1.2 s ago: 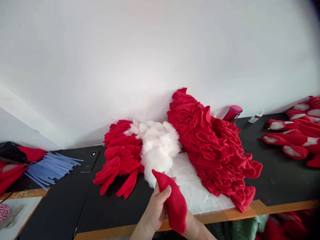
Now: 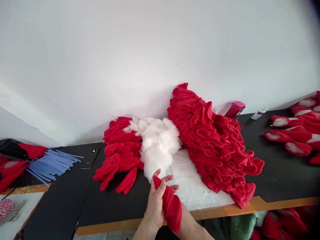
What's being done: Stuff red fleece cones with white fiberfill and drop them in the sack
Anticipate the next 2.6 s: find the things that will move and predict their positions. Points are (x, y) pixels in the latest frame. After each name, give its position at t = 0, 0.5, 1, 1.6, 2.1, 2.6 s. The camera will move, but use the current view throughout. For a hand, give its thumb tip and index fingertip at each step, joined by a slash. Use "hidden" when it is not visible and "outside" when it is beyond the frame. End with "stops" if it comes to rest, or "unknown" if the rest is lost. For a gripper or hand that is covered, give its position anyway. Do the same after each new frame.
red fleece cone: (170, 205) (151, 200) (157, 182) (166, 181) (154, 201) (158, 170)
white fiberfill tuft: hidden hidden (168, 162) (186, 164) (171, 152) (164, 148)
left hand: (164, 179)/(159, 171) (142, 180)/(141, 183) (166, 173)/(168, 170) (168, 172)/(171, 169) (158, 180)/(160, 177) (168, 160)/(167, 155)

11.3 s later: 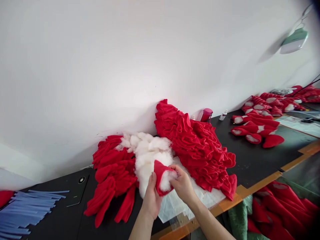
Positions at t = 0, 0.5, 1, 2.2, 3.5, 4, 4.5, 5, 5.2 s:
red fleece cone: (162, 176) (160, 176) (162, 181) (167, 185) (173, 193) (146, 184) (140, 185) (160, 181) (171, 185)
white fiberfill tuft: (167, 180) (165, 182) (165, 191) (171, 193) (188, 198) (161, 190) (150, 187) hidden hidden
left hand: (157, 172)/(161, 170) (160, 182)/(158, 178) (153, 186)/(153, 180) (161, 188)/(156, 183) (176, 189)/(180, 188) (153, 179)/(150, 176) (138, 180)/(140, 175) (171, 183)/(160, 172) (181, 187)/(174, 181)
right hand: (172, 182)/(167, 172) (168, 178)/(168, 173) (173, 187)/(171, 185) (180, 189)/(179, 183) (185, 201)/(179, 194) (168, 186)/(168, 190) (167, 177)/(168, 167) (176, 188)/(177, 178) (182, 198)/(179, 193)

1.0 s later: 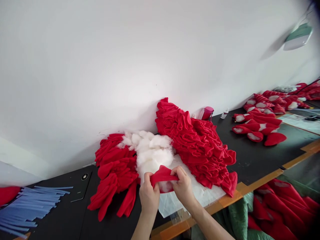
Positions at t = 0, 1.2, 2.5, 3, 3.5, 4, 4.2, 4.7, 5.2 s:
red fleece cone: (162, 177) (168, 180) (173, 188) (147, 179) (141, 180) (161, 176) (171, 180) outside hidden
white fiberfill tuft: (166, 186) (172, 187) (187, 192) (162, 185) (151, 183) hidden hidden hidden hidden
left hand: (154, 181)/(154, 176) (162, 183)/(157, 178) (176, 184)/(180, 183) (154, 175)/(151, 172) (139, 175)/(141, 171) (172, 178)/(161, 168) (181, 182)/(174, 177) (189, 191)/(188, 189) (159, 187)/(156, 185)
right hand: (174, 182)/(171, 180) (180, 183)/(179, 178) (184, 194)/(179, 188) (168, 180)/(168, 184) (167, 173)/(168, 163) (176, 183)/(177, 174) (182, 192)/(179, 188) outside outside

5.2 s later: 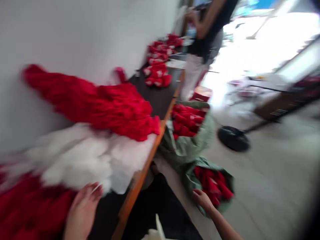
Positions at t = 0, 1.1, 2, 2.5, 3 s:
red fleece cone: (70, 232) (70, 232) (86, 217) outside (69, 234)
white fiberfill tuft: hidden hidden (88, 229) (86, 232) (83, 235)
left hand: (91, 189)/(91, 187) outside/(75, 232) (84, 228)/(89, 218) (80, 234)/(88, 226) unknown
right hand: (185, 186)/(186, 189) (121, 178)/(121, 175) (89, 228)/(94, 226) (85, 232)/(88, 238) (80, 235)/outside

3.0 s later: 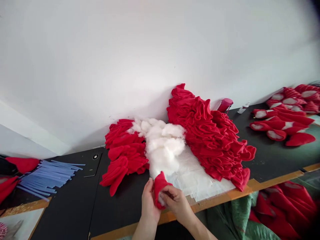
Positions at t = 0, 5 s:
red fleece cone: (161, 189) (171, 189)

